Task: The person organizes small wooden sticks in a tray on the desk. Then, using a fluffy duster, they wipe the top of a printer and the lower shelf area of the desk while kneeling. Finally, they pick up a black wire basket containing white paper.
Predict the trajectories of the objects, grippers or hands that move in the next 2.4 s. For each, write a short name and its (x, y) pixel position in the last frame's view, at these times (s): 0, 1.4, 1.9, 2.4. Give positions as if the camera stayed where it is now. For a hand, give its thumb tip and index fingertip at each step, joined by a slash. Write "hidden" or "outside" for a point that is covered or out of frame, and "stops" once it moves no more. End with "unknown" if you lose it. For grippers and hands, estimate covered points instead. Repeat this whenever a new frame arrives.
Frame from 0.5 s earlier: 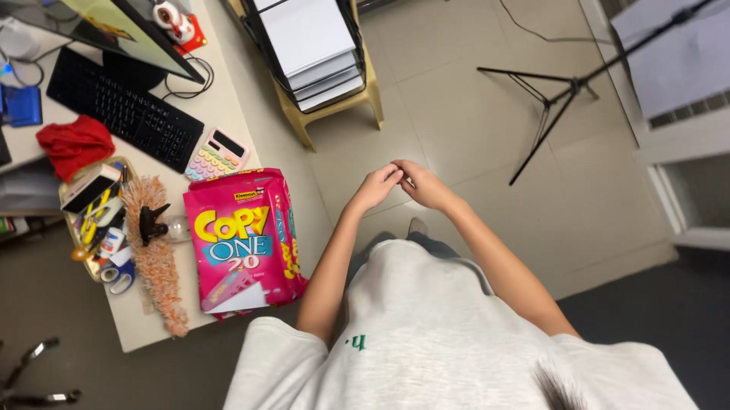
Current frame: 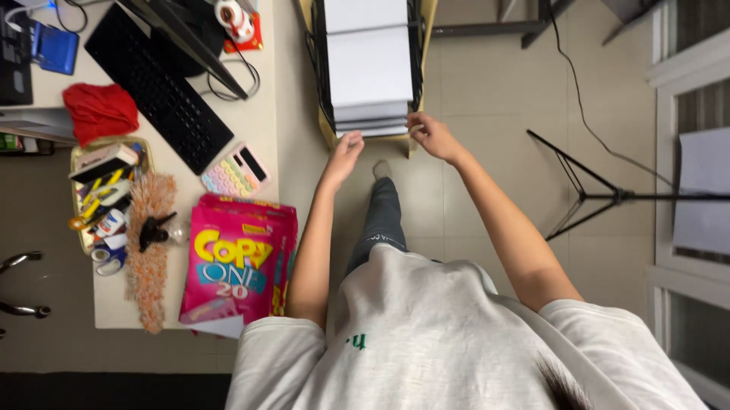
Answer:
black wire basket with white paper: (368, 55) (369, 97) (378, 141) (388, 219)
left hand: (364, 142)/(363, 132) (305, 68)/(313, 82) (316, 144)/(324, 153) (341, 266)/(351, 268)
right hand: (414, 130)/(409, 115) (418, 42)/(416, 57) (425, 87)/(426, 101) (414, 172)/(421, 184)

